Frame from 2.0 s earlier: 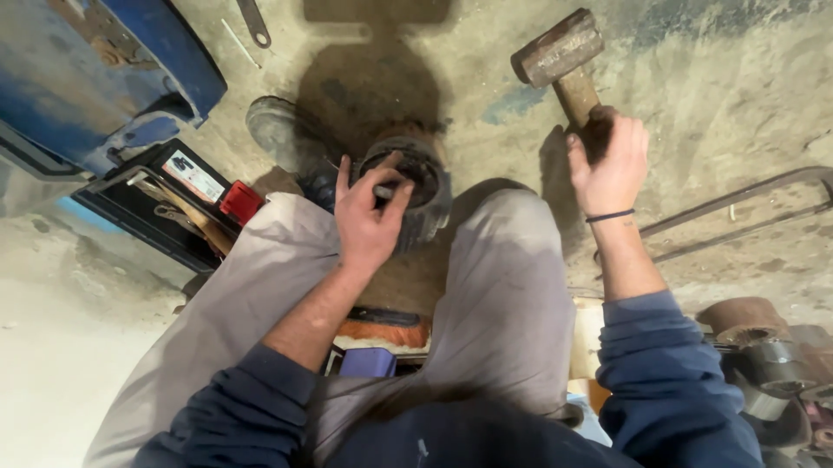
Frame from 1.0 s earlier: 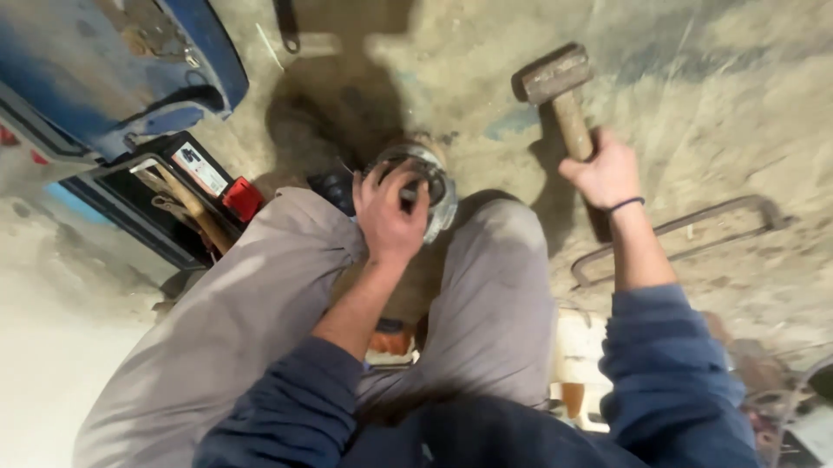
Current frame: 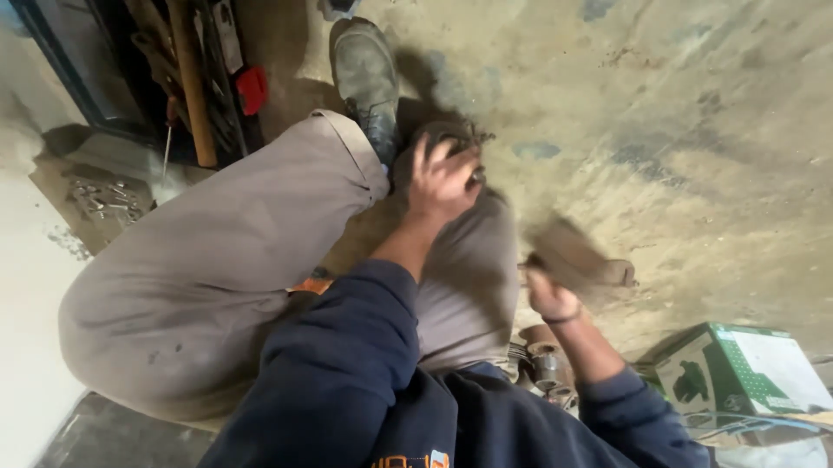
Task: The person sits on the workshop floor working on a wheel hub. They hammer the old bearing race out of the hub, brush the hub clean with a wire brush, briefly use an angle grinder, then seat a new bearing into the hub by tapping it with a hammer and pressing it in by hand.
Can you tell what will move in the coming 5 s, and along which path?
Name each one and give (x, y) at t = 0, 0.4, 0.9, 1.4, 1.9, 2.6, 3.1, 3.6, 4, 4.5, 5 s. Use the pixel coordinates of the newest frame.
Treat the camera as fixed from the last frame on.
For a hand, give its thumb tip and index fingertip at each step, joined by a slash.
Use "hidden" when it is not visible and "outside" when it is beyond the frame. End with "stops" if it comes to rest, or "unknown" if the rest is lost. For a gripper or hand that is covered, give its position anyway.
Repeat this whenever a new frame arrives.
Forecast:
wooden-handled club hammer: (568, 260) (652, 285) (686, 278) (655, 305) (597, 275) (565, 200) (557, 202) (553, 205) (553, 202) (544, 199) (501, 217)
steel punch: (476, 177) (478, 180) (485, 177) hidden hidden (477, 127) (477, 156) (463, 185) (464, 181) (465, 188) (460, 187)
left hand: (473, 184)/(476, 161) (478, 178)/(476, 161) (485, 181)/(483, 163) (480, 179)/(479, 164) (476, 187)/(478, 168) (496, 140)/(478, 128) (491, 174)/(484, 164) (473, 201)/(464, 188) (475, 197)/(467, 185) stops
right hand: (537, 266)/(532, 263) (564, 276)/(563, 258) (575, 266)/(571, 258) (549, 265)/(545, 251) (537, 261)/(541, 249) (547, 220)/(549, 228) (547, 219)/(539, 230) (543, 220)/(537, 230) (542, 218)/(536, 226) (535, 219)/(532, 229) (498, 242)/(498, 239)

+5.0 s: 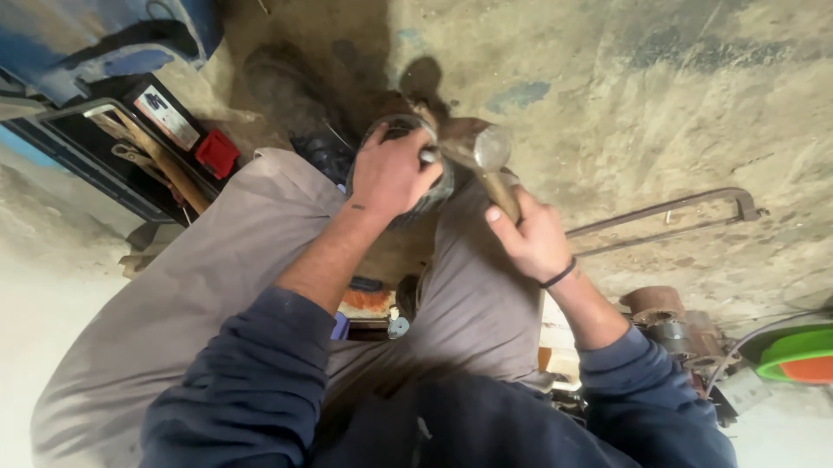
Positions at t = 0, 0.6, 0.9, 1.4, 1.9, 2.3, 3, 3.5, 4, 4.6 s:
wooden-handled club hammer: (492, 175) (560, 186) (511, 196) (528, 148) (581, 124) (581, 118) (562, 114) (501, 159) (520, 177) (501, 180)
steel punch: (427, 156) (432, 150) (434, 155) (401, 136) (410, 137) (418, 158) (417, 156) (412, 147) (421, 147) (424, 148)
left hand: (440, 161)/(430, 144) (442, 159)/(431, 145) (441, 160)/(432, 142) (418, 135)/(407, 124) (424, 146)/(420, 131) (423, 172)/(426, 159) (432, 159)/(415, 140) (426, 152)/(411, 135) (431, 159)/(414, 131) (434, 162)/(420, 133)
right hand: (491, 211)/(502, 203) (528, 229)/(524, 229) (498, 229)/(503, 214) (526, 185)/(539, 173) (576, 152)/(574, 172) (576, 148)/(574, 166) (558, 151)/(566, 168) (515, 196)/(524, 196) (515, 219)/(502, 198) (496, 214)/(499, 202)

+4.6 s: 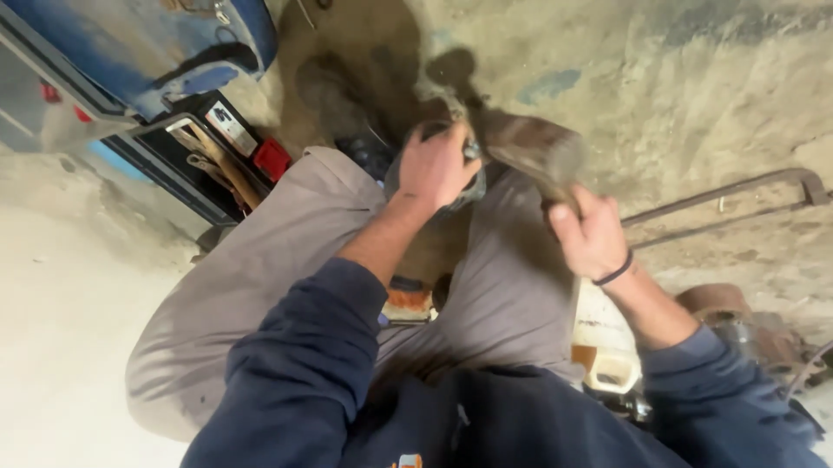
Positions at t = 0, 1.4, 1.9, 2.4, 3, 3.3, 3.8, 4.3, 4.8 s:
wooden-handled club hammer: (547, 172) (629, 144) (627, 138) (631, 137) (634, 132) (628, 128) (541, 185) (563, 190) (523, 192)
steel punch: (470, 151) hidden (458, 169) (480, 174) (473, 173) (487, 170) (488, 171) (489, 172) (463, 138)
left hand: (480, 163)/(465, 136) (442, 191)/(439, 190) (455, 179)/(452, 166) (478, 183)/(493, 166) (474, 181)/(481, 169) (481, 181)/(488, 166) (476, 180)/(478, 169) (482, 180)/(485, 168) (469, 174)/(481, 159)
right hand: (544, 204)/(547, 194) (628, 165)/(619, 192) (623, 162)/(615, 187) (629, 157)/(618, 184) (630, 152)/(619, 180) (625, 156)/(620, 181) (554, 222)/(560, 226) (567, 232)/(567, 229) (551, 225)/(562, 218)

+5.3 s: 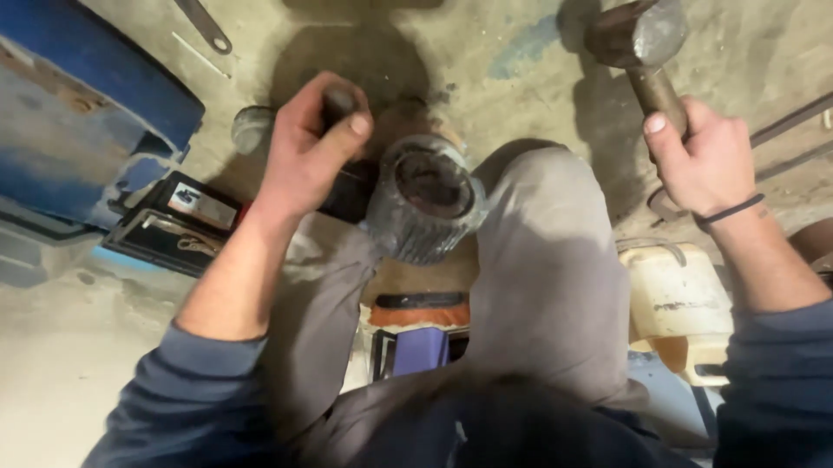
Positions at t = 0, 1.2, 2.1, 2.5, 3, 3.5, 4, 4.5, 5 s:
wooden-handled club hammer: (648, 70) outside stops
steel punch: (338, 103) (363, 183) (355, 163) (356, 153) (364, 160) (360, 157) (360, 172) (372, 182) (355, 140)
finned metal hub: (424, 198) (414, 192) (379, 175) (367, 132) (356, 148) (345, 156) (387, 163) (418, 174) (417, 177)
left hand: (363, 120)/(363, 111) (384, 186)/(373, 186) (383, 174)/(367, 160) (380, 171)/(368, 156) (384, 183)/(376, 164) (381, 181)/(372, 161) (381, 207)/(370, 144) (402, 223)/(388, 168) (375, 176)/(371, 147)
right hand: (641, 123)/(667, 138) (465, 250)/(487, 163) (484, 217)/(496, 136) (495, 163)/(494, 127) (430, 190)/(437, 166) (442, 182)/(421, 167) (473, 229)/(495, 121) (476, 230)/(500, 141) (469, 229)/(490, 140)

